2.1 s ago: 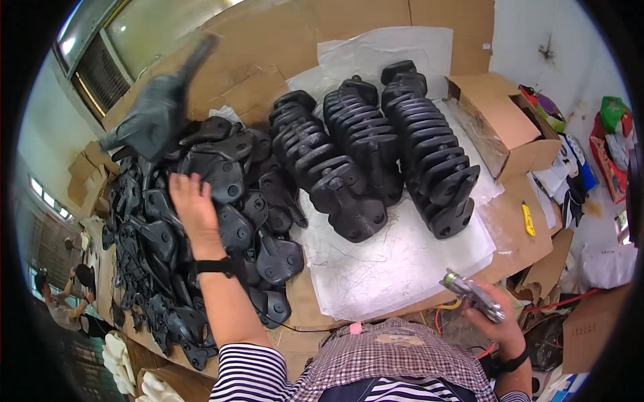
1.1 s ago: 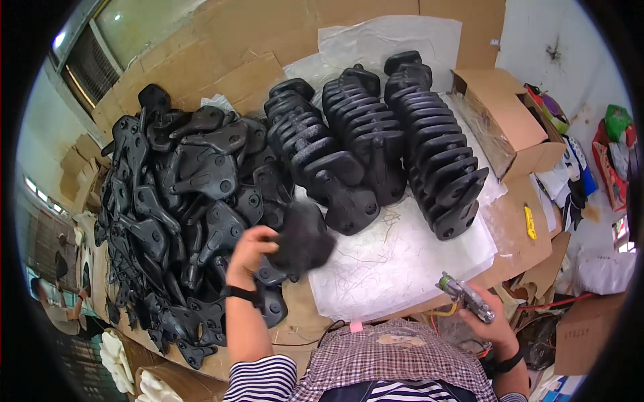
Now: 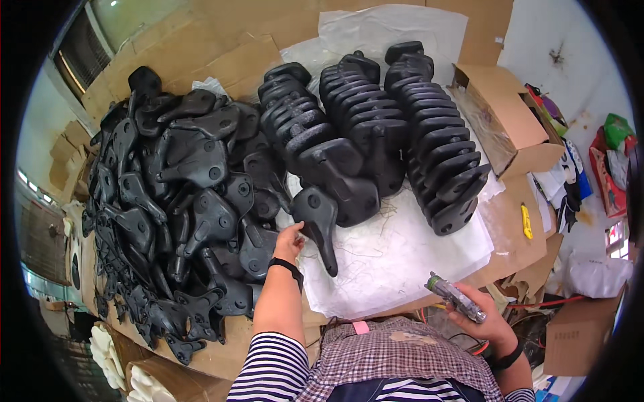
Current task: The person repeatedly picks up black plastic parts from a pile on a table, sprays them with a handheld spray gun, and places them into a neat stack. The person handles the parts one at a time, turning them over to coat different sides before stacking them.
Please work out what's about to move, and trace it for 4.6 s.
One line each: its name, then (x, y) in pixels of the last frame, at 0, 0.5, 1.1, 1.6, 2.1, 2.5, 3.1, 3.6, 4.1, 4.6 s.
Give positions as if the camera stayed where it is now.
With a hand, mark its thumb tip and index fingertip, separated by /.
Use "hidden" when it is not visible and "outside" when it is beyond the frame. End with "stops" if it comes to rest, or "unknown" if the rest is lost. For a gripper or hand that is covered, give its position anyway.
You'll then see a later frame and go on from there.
metal spray gun: (456, 297) (459, 308) (497, 311) (506, 298) (520, 295) (478, 294) (463, 293) (447, 287) (444, 275) (438, 288)
black plastic saddle shells: (317, 219) (335, 235) (323, 216) (292, 210) (347, 196) (275, 214) (318, 194) (365, 211) (363, 193) (378, 204)
left hand: (303, 220)/(300, 227) (314, 233)/(312, 222) (300, 220)/(296, 212) (270, 223)/(265, 212) (334, 212)/(327, 198) (261, 235)/(253, 223) (298, 195)/(293, 183) (341, 214)/(339, 198) (339, 190)/(345, 169) (369, 203)/(364, 175)
right hand: (450, 317)/(451, 287) (454, 328)/(455, 297) (485, 336)/(489, 301) (494, 319)/(501, 285) (509, 314)/(521, 280) (472, 314)/(476, 283) (455, 313)/(460, 284) (440, 305)/(444, 277) (438, 292)/(440, 268) (429, 305)/(436, 280)

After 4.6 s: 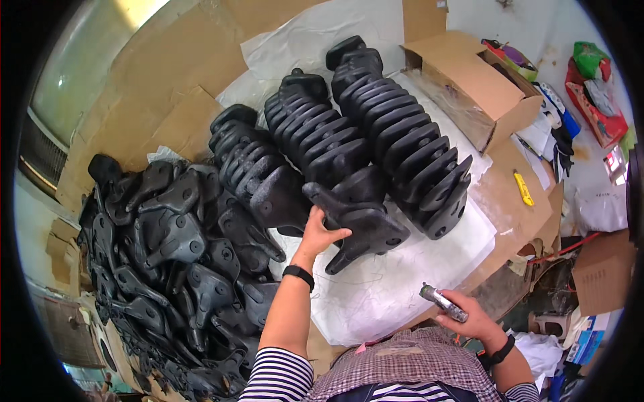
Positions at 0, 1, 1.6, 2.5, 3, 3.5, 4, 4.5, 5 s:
metal spray gun: (444, 303) (519, 295) (499, 267) (469, 301) (516, 297) (483, 298) (478, 290) (450, 292) (466, 294)
black plastic saddle shells: hidden (337, 180) (295, 178) (108, 178) hidden hidden hidden hidden hidden
black plastic saddle shells: hidden hidden hidden (280, 207) (282, 208) (339, 182) (342, 213) (349, 205) (105, 223)
left hand: (351, 233)/(339, 205) (314, 180)/(301, 163) (257, 176)/(255, 160) (173, 207)/(167, 205) (266, 220)/(259, 211) (314, 186)/(307, 176) (315, 204)/(310, 184) (329, 217)/(321, 195) (239, 222)/(234, 217)
right hand: (438, 321)/(441, 294) (504, 318)/(512, 279) (496, 291)/(498, 257) (462, 327)/(464, 290) (499, 323)/(508, 283) (476, 317)/(482, 287) (473, 308)/(477, 280) (446, 314)/(448, 284) (459, 317)/(459, 282)

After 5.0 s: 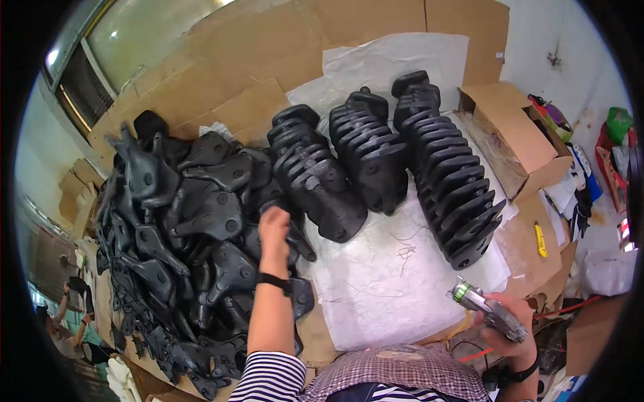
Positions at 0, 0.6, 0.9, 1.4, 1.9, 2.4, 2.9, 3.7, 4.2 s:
metal spray gun: (488, 310) (495, 311) (498, 305) (487, 305) (472, 307) (484, 298) (507, 292) (474, 299) (491, 285)
black plastic saddle shells: (335, 209) (350, 181) (385, 173) (374, 191) (399, 189) (137, 174) hidden hidden hidden
black plastic saddle shells: hidden hidden hidden hidden hidden (328, 189) (330, 179) (390, 183) (363, 204)
left hand: (285, 213)/(280, 207) (336, 200)/(336, 190) (370, 188)/(365, 173) (359, 206)/(359, 192) (390, 209)/(383, 195) (261, 188)/(249, 178) (311, 190)/(306, 179) (382, 180)/(378, 170) (336, 196)/(336, 180)
right hand: (478, 330)/(484, 299) (491, 328)/(501, 300) (490, 323)/(499, 296) (480, 321)/(486, 297) (465, 325)/(470, 300) (475, 317)/(481, 288) (497, 310)/(506, 281) (465, 317)/(472, 292) (485, 301)/(491, 276)

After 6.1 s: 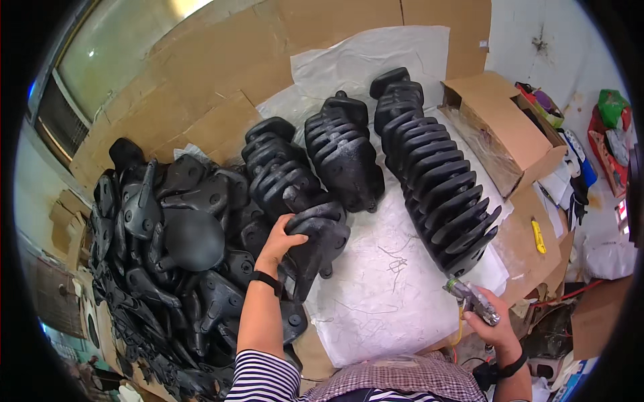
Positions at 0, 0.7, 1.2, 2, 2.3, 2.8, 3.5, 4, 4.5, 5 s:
metal spray gun: (473, 300) (455, 308) (464, 291) (467, 293) (498, 279) (472, 298) (464, 305) (464, 295) (499, 281) (446, 296)
black plastic saddle shells: (317, 239) (359, 229) (69, 182) hidden hidden hidden hidden hidden hidden hidden
black plastic saddle shells: hidden hidden (287, 220) (293, 204) (308, 200) (367, 187) (353, 183) (245, 248) (311, 222) (308, 228)
left hand: (307, 240)/(304, 223) (350, 242)/(343, 214) (120, 247)/(119, 243) (284, 211)/(278, 204) (291, 214)/(288, 203) (357, 199)/(352, 190) (339, 187)/(332, 178) (228, 268)/(216, 254) (292, 227)/(285, 219) (297, 229)/(287, 223)
right hand: (465, 318)/(470, 294) (450, 322)/(452, 300) (459, 311)/(460, 277) (464, 310)/(467, 281) (485, 302)/(496, 268) (467, 314)/(471, 286) (457, 323)/(460, 297) (455, 317)/(457, 285) (485, 303)/(494, 267) (442, 312)/(443, 288)

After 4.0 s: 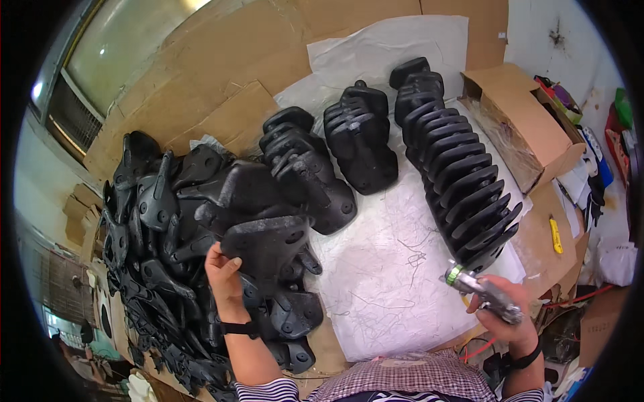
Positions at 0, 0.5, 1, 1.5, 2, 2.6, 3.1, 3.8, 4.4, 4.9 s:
metal spray gun: (484, 292) (520, 280) (465, 293) (453, 298) (483, 301) (480, 290) (492, 269) (486, 264) (474, 273) (464, 285)
black plastic saddle shells: (264, 241) (332, 213) (328, 219) (331, 238) (104, 201) hidden hidden hidden hidden hidden
black plastic saddle shells: hidden hidden hidden hidden (309, 189) (370, 169) (334, 161) (366, 153) (365, 173) (388, 166)
left hand: (245, 259)/(233, 245) (311, 217)/(304, 209) (316, 219)/(306, 214) (333, 241)/(319, 235) (216, 194)/(204, 188) (351, 171)/(346, 163) (321, 174)/(314, 162) (344, 166)/(334, 152) (343, 176)/(343, 159) (373, 168)/(357, 152)
right hand: (474, 315)/(477, 282) (504, 302)/(515, 265) (460, 309)/(463, 284) (447, 316)/(448, 291) (468, 322)/(472, 289) (473, 308)/(478, 282) (486, 290)/(492, 260) (479, 284)/(482, 255) (468, 289)/(471, 264) (457, 302)/(461, 279)

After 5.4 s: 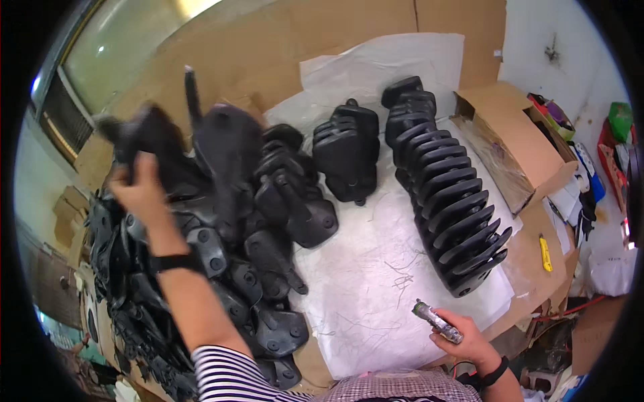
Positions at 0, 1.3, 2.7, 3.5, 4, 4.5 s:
metal spray gun: (438, 322) outside (554, 349) (554, 348) (550, 346) (516, 352)
black plastic saddle shells: hidden (465, 264) (458, 308) (475, 305) (462, 287) (474, 327)
left hand: (160, 159)/(136, 166) (427, 282)/(424, 271) (436, 323)/(436, 302) (461, 328)/(452, 299) (447, 302)/(449, 269) (453, 339)/(453, 313)
right hand: (433, 340)/(435, 314) outside/(545, 396) (549, 362)/(555, 342) (548, 363)/(554, 341) (544, 359)/(549, 340) (512, 365)/(516, 345)

